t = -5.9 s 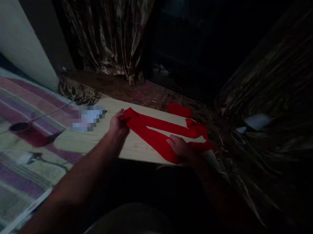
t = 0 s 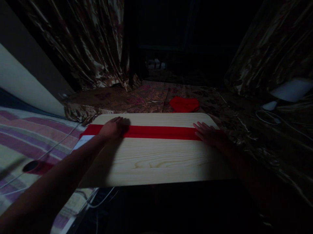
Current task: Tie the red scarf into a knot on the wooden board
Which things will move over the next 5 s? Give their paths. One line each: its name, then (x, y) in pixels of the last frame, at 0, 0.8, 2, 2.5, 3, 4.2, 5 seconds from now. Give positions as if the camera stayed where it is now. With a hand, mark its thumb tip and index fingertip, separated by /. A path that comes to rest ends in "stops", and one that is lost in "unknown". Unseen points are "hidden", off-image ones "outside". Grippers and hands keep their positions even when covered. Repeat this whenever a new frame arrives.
red fringed scarf: (157, 133) (160, 130) (156, 128) (160, 128) (161, 127) (163, 128) (170, 130)
right hand: (196, 133)/(194, 125) (186, 137)/(183, 127) (161, 123)/(167, 122) (180, 123)/(186, 125) (181, 121)/(184, 121) (180, 128)/(177, 130) (175, 133)/(172, 122)

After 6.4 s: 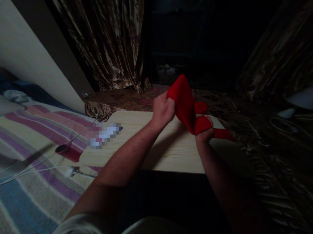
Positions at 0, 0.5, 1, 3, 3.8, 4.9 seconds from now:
red fringed scarf: (186, 109) (169, 123) (168, 127) (161, 120) (161, 115) (165, 120)
left hand: (169, 92)/(173, 97) (139, 117)/(140, 119) (137, 118)/(133, 113) (134, 119)/(130, 114) (132, 112)/(131, 113) (135, 118)/(133, 115)
right hand: (202, 123)/(205, 114) (196, 126)/(197, 116) (187, 131)/(185, 119) (180, 129)/(180, 124) (187, 126)/(187, 121) (191, 135)/(190, 134)

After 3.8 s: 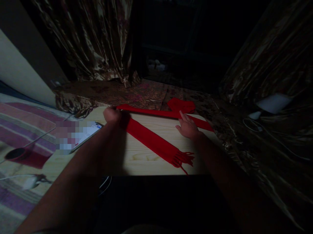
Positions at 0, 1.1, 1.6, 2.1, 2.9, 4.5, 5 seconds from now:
red fringed scarf: (151, 113) (155, 119) (155, 119) (155, 120) (149, 117) (157, 126) (145, 137)
left hand: (118, 109)/(116, 109) (121, 116)/(119, 112) (127, 120)/(124, 120) unknown
right hand: (177, 126)/(177, 121) (181, 135)/(179, 134) unknown

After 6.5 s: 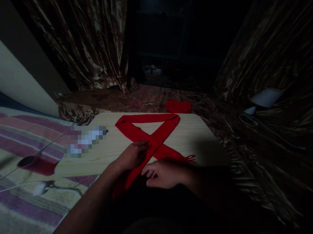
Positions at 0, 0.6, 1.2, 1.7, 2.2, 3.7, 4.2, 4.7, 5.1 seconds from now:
red fringed scarf: (153, 140) (155, 142) (157, 136) (155, 134) (157, 134) (149, 138) (153, 134) (161, 136) (162, 136)
left hand: (146, 151)/(153, 146) (153, 156)/(156, 149) (154, 136)/(154, 137) (157, 134)/(153, 135) (160, 144)/(156, 146) unknown
right hand: (147, 183)/(140, 176) (142, 178)/(140, 175) (151, 167)/(148, 160) (164, 149)/(155, 142) (164, 150)/(158, 147) (170, 151)/(169, 147) (203, 121)/(201, 120) (203, 132)/(198, 126) (192, 133)/(186, 126)

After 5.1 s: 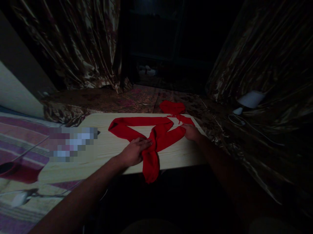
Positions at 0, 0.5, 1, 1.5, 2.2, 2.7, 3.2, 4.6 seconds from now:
red fringed scarf: (156, 136) (155, 136) (155, 143) (157, 142) (156, 143) (157, 143) (158, 142) (154, 141)
left hand: (145, 153)/(154, 144) (142, 153)/(152, 142) (145, 155)/(153, 148) (144, 156)/(155, 150) (143, 159)/(155, 149) (146, 158)/(155, 149) (146, 159)/(156, 151) (133, 135)/(134, 132)
right hand: (185, 133)/(179, 127) (163, 131)/(160, 131) (173, 132)/(170, 133) (182, 121)/(182, 118) (163, 114)/(164, 110) (168, 121)/(170, 121) (175, 119)/(175, 120) (183, 126)/(181, 125)

